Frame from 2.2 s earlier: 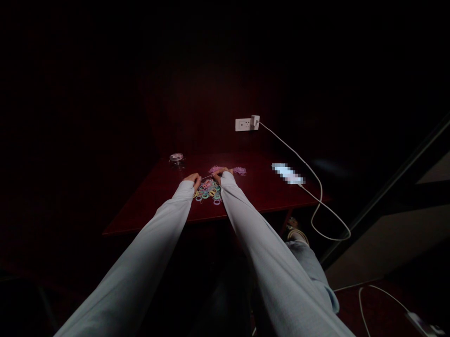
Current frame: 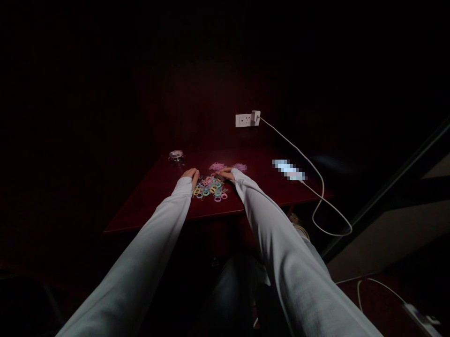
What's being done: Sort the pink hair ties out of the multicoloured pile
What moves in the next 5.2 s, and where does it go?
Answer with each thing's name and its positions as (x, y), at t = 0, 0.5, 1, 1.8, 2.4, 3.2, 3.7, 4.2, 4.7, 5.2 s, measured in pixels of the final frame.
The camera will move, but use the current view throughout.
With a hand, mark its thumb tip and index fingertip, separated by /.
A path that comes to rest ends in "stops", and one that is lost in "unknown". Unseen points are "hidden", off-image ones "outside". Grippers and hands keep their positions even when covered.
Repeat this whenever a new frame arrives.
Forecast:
left hand: (198, 171)/(197, 178) (209, 186)/(208, 178) (204, 182)/(205, 181) (203, 181)/(204, 181) (204, 181)/(206, 181) (206, 176)/(206, 174) (206, 177)/(203, 178) (205, 174)/(203, 178) stops
right hand: (215, 171)/(216, 176) (212, 178)/(216, 178) (213, 181)/(216, 180) (210, 177)/(213, 177) (207, 176)/(210, 177) (205, 167)/(208, 171) stops

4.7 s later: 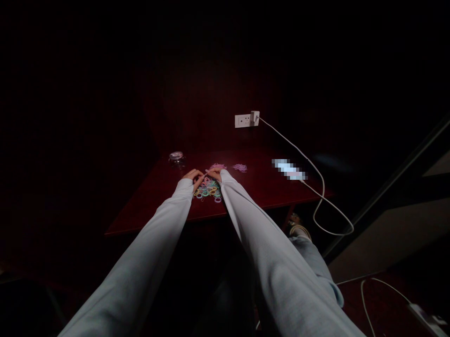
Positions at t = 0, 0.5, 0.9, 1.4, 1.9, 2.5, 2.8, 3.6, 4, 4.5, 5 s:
pink hair tie: (205, 174) (205, 174) (206, 175) (207, 175) (211, 174) (208, 173) (205, 175) (207, 175) (228, 168) (223, 165) hidden
left hand: (204, 175)/(203, 179) (204, 175)/(202, 180) (204, 177)/(202, 181) (203, 177)/(201, 181) (203, 176)/(201, 181) (202, 176)/(200, 180) (203, 176)/(202, 180) (202, 176)/(202, 180) (202, 177)/(202, 180) (202, 177)/(203, 180) (194, 169)/(200, 177)
right hand: (201, 167)/(207, 174) (202, 168)/(207, 175) (201, 168)/(209, 176) (209, 167)/(215, 173) (215, 160)/(220, 168) (210, 164)/(217, 171) (202, 171)/(208, 175) unknown

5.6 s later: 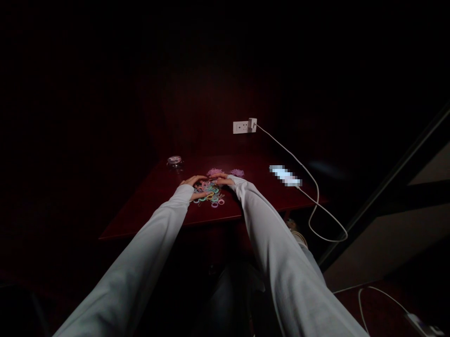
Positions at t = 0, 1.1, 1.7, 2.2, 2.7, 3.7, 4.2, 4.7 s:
left hand: (206, 192)/(205, 179) (203, 180)/(200, 179) (199, 178)/(198, 178) (198, 177)/(200, 178) (204, 186)/(204, 179) (202, 182)/(200, 183) stops
right hand: (211, 182)/(208, 178) (211, 182)/(211, 182) (210, 184)/(212, 183) (206, 185)/(210, 184) (209, 184)/(211, 183) (207, 185)/(209, 184) (206, 185)/(209, 184) (200, 181)/(205, 183)

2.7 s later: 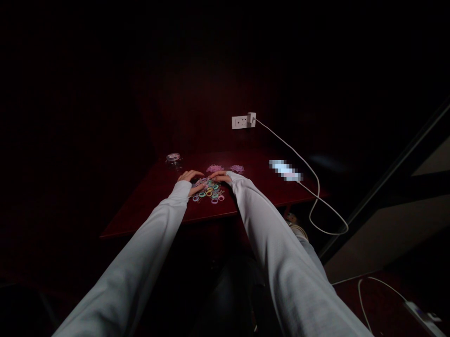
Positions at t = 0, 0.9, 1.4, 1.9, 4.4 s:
right hand: (208, 180)/(210, 179) (206, 182)/(208, 181) (205, 182)/(208, 180) (199, 177)/(204, 180) (200, 177)/(204, 178)

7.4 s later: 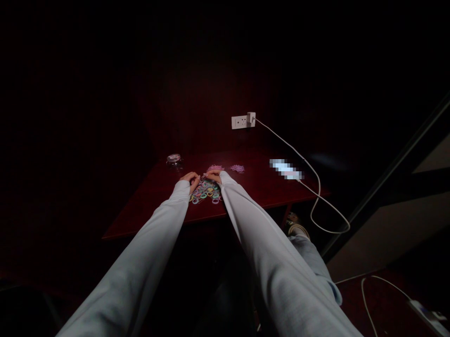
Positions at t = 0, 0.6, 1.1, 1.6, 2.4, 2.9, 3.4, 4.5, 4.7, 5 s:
pinkish-purple hair tie: (202, 176) (226, 165) (239, 167) (241, 167) (238, 167) hidden hidden hidden hidden hidden
right hand: (199, 170)/(203, 175) (223, 158)/(225, 164) (241, 163)/(241, 166) (244, 161)/(243, 169) (237, 164)/(237, 169) unknown

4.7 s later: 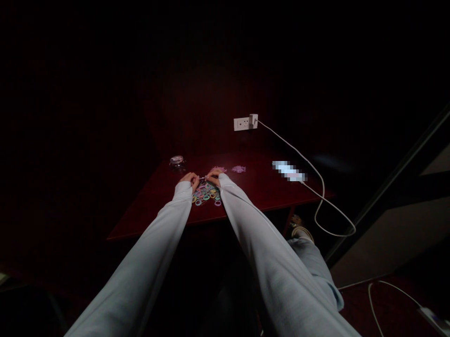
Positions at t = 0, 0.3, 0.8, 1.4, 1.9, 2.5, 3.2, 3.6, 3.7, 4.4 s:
light pink hair tie: (202, 177) (202, 177) (203, 174) (228, 167) (243, 167) hidden hidden hidden hidden hidden
left hand: (198, 177)/(196, 182) (194, 177)/(193, 182) (189, 176)/(190, 181) (199, 178)/(198, 184) (199, 179)/(199, 184) (188, 176)/(190, 181) (194, 176)/(195, 184) (195, 177)/(196, 184) (195, 177)/(196, 184) (200, 179)/(201, 182)
right hand: (204, 176)/(206, 179) (207, 174)/(209, 177) (214, 171)/(214, 174) (228, 166)/(227, 169) (244, 165)/(243, 167) (228, 161)/(228, 164) (215, 188)/(210, 188) (214, 187)/(209, 185) stops

